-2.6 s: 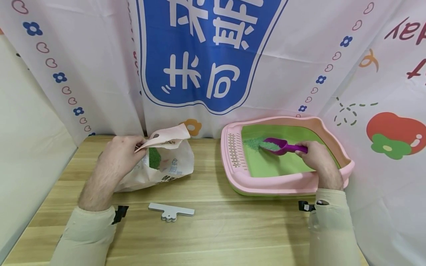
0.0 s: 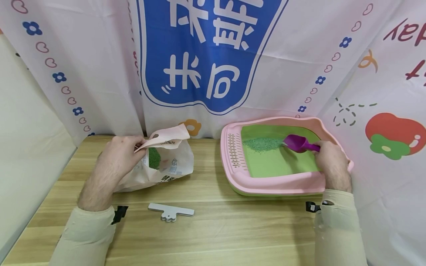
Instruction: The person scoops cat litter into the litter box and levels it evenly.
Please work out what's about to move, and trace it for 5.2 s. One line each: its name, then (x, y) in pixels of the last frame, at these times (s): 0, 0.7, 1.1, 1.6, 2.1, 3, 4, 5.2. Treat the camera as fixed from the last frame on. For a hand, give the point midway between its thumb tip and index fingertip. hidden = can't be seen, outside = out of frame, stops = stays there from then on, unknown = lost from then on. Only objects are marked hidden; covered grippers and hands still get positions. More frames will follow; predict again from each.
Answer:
purple plastic scoop: (302, 145) (297, 138) (288, 132) (276, 129) (261, 129) (236, 135) (216, 147) (191, 159)
left hand: (141, 148) (141, 148) (141, 148) (141, 148) (141, 148) (141, 146) (145, 142) (150, 151)
right hand: (307, 150) (302, 145) (295, 140) (283, 137) (270, 137) (248, 142) (229, 152) (199, 162)

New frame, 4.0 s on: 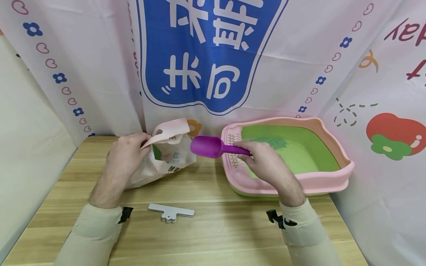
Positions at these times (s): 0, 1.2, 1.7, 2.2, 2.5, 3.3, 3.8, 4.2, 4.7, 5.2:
purple plastic scoop: (216, 148) (191, 159) (186, 160) (180, 160) (176, 159) (170, 158) (168, 159) (168, 162) (166, 165) (168, 161)
left hand: (145, 143) (150, 151) (151, 153) (150, 153) (150, 152) (151, 150) (150, 149) (150, 149) (150, 148) (147, 147)
right hand: (229, 153) (199, 162) (190, 160) (190, 166) (188, 166) (176, 161) (170, 160) (165, 166) (163, 168) (174, 163)

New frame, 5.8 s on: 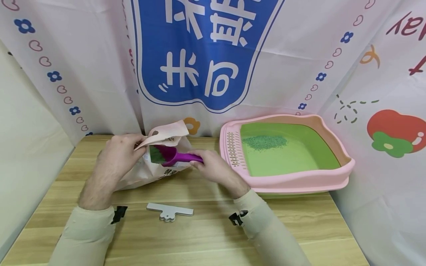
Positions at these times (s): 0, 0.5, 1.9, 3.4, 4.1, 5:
purple plastic scoop: (173, 156) (178, 154) (197, 152) (221, 145) (240, 136) (260, 134)
right hand: (182, 158) (189, 156) (209, 156) (236, 150) (253, 143) (272, 142)

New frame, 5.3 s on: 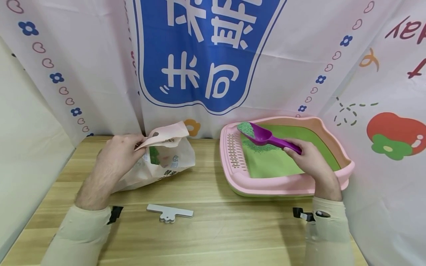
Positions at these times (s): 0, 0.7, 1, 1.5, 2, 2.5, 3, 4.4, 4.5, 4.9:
purple plastic scoop: (266, 137) (274, 140) (275, 142) (277, 144) (280, 147) (281, 149) (283, 152) (290, 151) (291, 151) (295, 149)
right hand: (277, 144) (284, 146) (286, 148) (286, 150) (288, 152) (288, 153) (289, 155) (298, 155) stops

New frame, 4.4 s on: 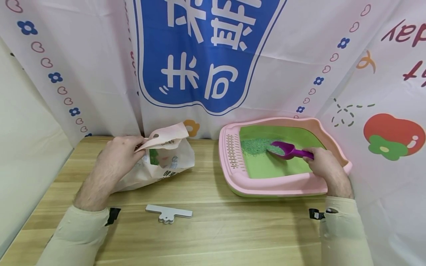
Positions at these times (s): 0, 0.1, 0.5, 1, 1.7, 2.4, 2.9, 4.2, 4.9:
purple plastic scoop: (289, 151) (290, 152) (293, 149) (297, 148) (302, 148) (304, 146) (290, 145) (269, 152) (266, 145)
right hand: (296, 156) (297, 156) (299, 155) (303, 155) (310, 155) (311, 155) (296, 151) (274, 165) (276, 149)

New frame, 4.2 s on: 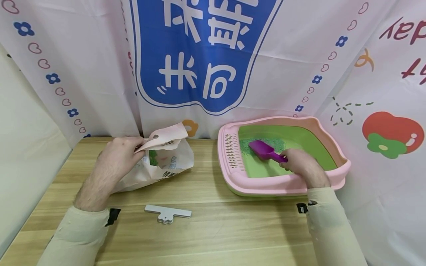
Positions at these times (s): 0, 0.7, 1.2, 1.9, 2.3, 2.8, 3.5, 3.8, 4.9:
purple plastic scoop: (268, 151) (265, 145) (257, 146) (258, 154) (266, 151) (272, 150) (282, 151) (287, 148) (287, 151)
right hand: (273, 164) (275, 148) (265, 151) (267, 164) (273, 163) (276, 166) (286, 161) (290, 150) (286, 167)

